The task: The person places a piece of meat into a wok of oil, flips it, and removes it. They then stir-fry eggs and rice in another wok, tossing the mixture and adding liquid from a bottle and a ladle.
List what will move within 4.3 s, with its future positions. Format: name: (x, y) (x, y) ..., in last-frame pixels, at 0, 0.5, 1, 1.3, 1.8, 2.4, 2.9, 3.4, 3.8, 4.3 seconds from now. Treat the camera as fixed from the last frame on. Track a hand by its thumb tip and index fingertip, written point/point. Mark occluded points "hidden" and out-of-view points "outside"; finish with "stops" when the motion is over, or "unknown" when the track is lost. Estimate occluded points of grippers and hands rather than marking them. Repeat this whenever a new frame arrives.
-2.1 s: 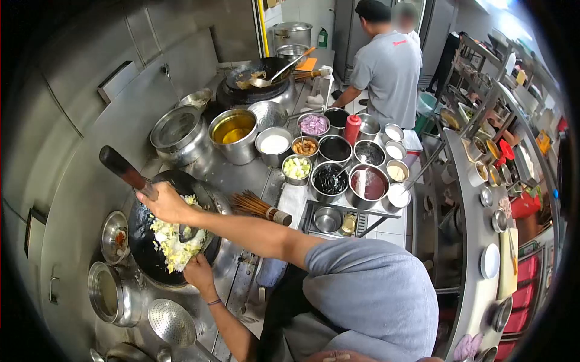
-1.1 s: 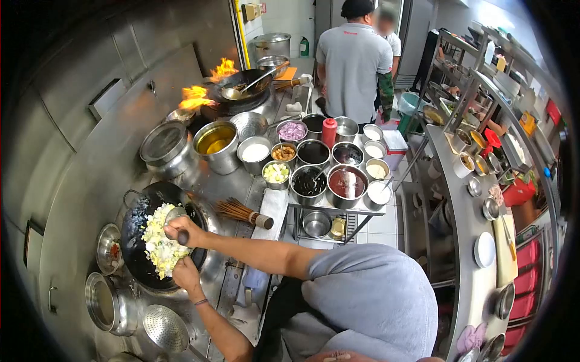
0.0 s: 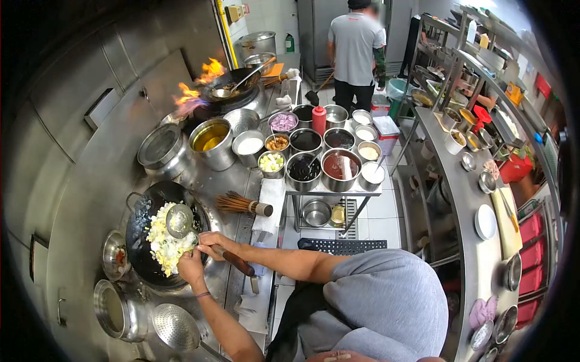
steel ladle with dark wooden handle: (208, 243) (211, 239) (210, 241) (209, 241) (211, 240) (206, 240) (204, 226) (183, 235) (206, 221) (239, 194)
right hand: (199, 246)/(208, 248) (201, 244)/(211, 245) (201, 246)/(210, 246) (201, 246)/(211, 246) (205, 251)/(213, 246) (202, 233)/(203, 243) (233, 228)/(221, 217) (194, 240)/(190, 236) (221, 222)/(208, 217) (248, 194)/(231, 193)

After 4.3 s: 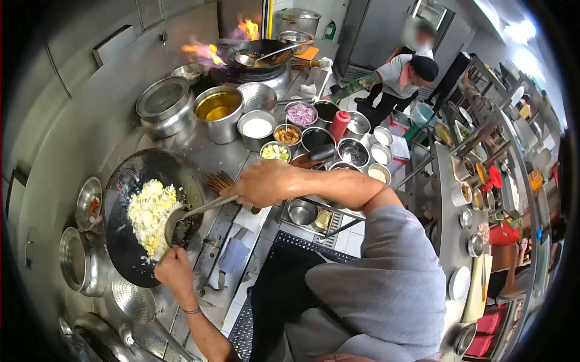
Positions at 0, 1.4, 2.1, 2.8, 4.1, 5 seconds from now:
black wok with egg and rice: (150, 217) (141, 202) (141, 205) (135, 228) (134, 215) (127, 219)
steel ladle with dark wooden handle: (231, 197) (173, 210) (164, 206) (195, 214) (156, 191) (133, 203)
left hand: (172, 242)/(174, 252) (166, 227)/(165, 238) (165, 227)/(165, 235) (172, 245)/(174, 251) (162, 234)/(164, 240) (167, 234)/(162, 244)
right hand: (241, 202)/(221, 193) (169, 214)/(173, 218) (177, 211)/(168, 202) (217, 215)/(197, 206) (169, 208)/(159, 189) (139, 213)/(141, 212)

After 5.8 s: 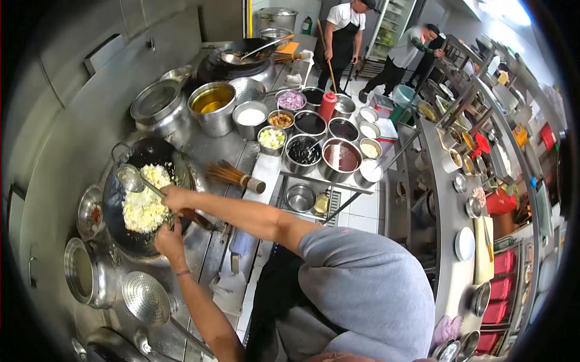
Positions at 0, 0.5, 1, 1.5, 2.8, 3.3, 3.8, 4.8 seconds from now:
black wok with egg and rice: (147, 199) (150, 194) (145, 200) (150, 228) (134, 215) (134, 223) (136, 220) (137, 218)
steel ladle with dark wooden handle: (163, 196) (179, 186) (176, 187) (208, 192) (150, 145) (139, 188) (160, 206) (158, 196)
left hand: (177, 219)/(171, 231) (176, 219)/(171, 233) (181, 215)/(180, 221) (189, 225)/(193, 238) (172, 220)/(176, 230) stops
right hand: (165, 203)/(163, 197) (185, 195)/(176, 175) (206, 180)/(185, 179) (241, 180)/(213, 180) (170, 169)/(156, 154) (155, 198)/(155, 198) (162, 202)/(164, 203) (179, 187)/(161, 187)

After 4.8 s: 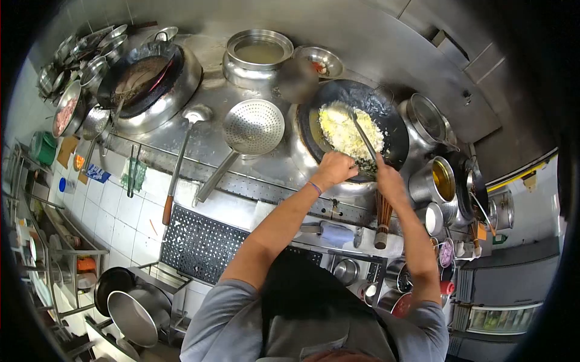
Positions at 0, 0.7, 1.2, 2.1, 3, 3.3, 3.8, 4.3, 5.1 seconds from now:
black wok with egg and rice: (353, 130) (348, 146) (358, 148) (369, 135) (383, 149) (380, 146) (379, 138) (369, 136) (383, 147)
steel ladle with dark wooden handle: (369, 148) (398, 206) (407, 194) (437, 152) (383, 179) stops
red squeeze bottle: (446, 288) (446, 288) (446, 288) (446, 288) (446, 288) (445, 287) (498, 239) (414, 161) (450, 289)
left hand: (356, 169)/(346, 169) (371, 196)/(362, 198) (357, 206)/(349, 208) (362, 171)/(354, 174) (357, 167)/(350, 168) (354, 165)/(346, 167) (360, 169)/(352, 169) stops
right hand: (384, 172)/(381, 153) (416, 237)/(415, 213) (418, 228)/(421, 209) (435, 182)/(433, 163) (452, 274)/(457, 285) (448, 281)/(450, 290) (492, 234)/(508, 232) (399, 157)/(406, 138) (454, 283)/(461, 293)

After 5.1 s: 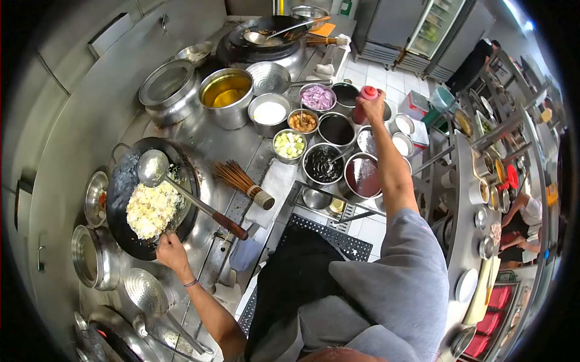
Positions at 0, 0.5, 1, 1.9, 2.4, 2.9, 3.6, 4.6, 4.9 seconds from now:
black wok with egg and rice: (151, 201) (142, 204) (133, 231) (141, 252) (145, 249) (142, 250) (136, 226) stops
steel ladle with dark wooden handle: (188, 195) (184, 199) (133, 199) (133, 177) (133, 157) (132, 168) (153, 160) (132, 197) (129, 206)
red squeeze bottle: (364, 104) (356, 119) stops
left hand: (169, 232)/(172, 240) (169, 234)/(172, 241) (168, 237)/(172, 242) (174, 248)/(178, 255) (179, 249)/(185, 257) (175, 246)/(179, 251) (173, 229)/(178, 235) (173, 229)/(176, 229) (173, 229)/(176, 230)
right hand: (358, 98)/(377, 90) (212, 234)/(194, 217) (99, 222)/(115, 226) (73, 197)/(91, 202) (71, 168)/(95, 176) (86, 195)/(103, 196) (124, 168)/(137, 176) (107, 211)/(120, 212) (104, 225)/(118, 222)

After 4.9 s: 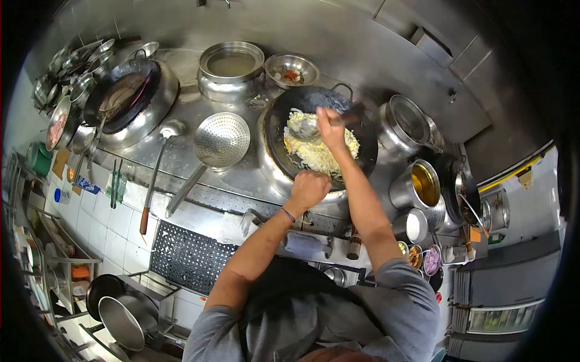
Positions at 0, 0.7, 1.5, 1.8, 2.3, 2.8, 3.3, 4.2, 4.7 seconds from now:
steel ladle with dark wooden handle: (326, 124) (363, 131) (368, 131) (407, 141) (376, 127) (346, 106) (346, 137) (330, 134) (391, 135)
left hand: (328, 182)/(324, 184) (337, 194)/(329, 197) (332, 197)/(324, 202) (328, 186)/(321, 191) (330, 181)/(321, 185) stops
right hand: (323, 107)/(326, 122) (353, 115)/(354, 132) (366, 111)/(366, 127) (413, 116)/(407, 134) (368, 107)/(362, 118) (342, 90)/(339, 105) (343, 118)/(340, 134) (329, 116)/(327, 128) (400, 113)/(397, 126)

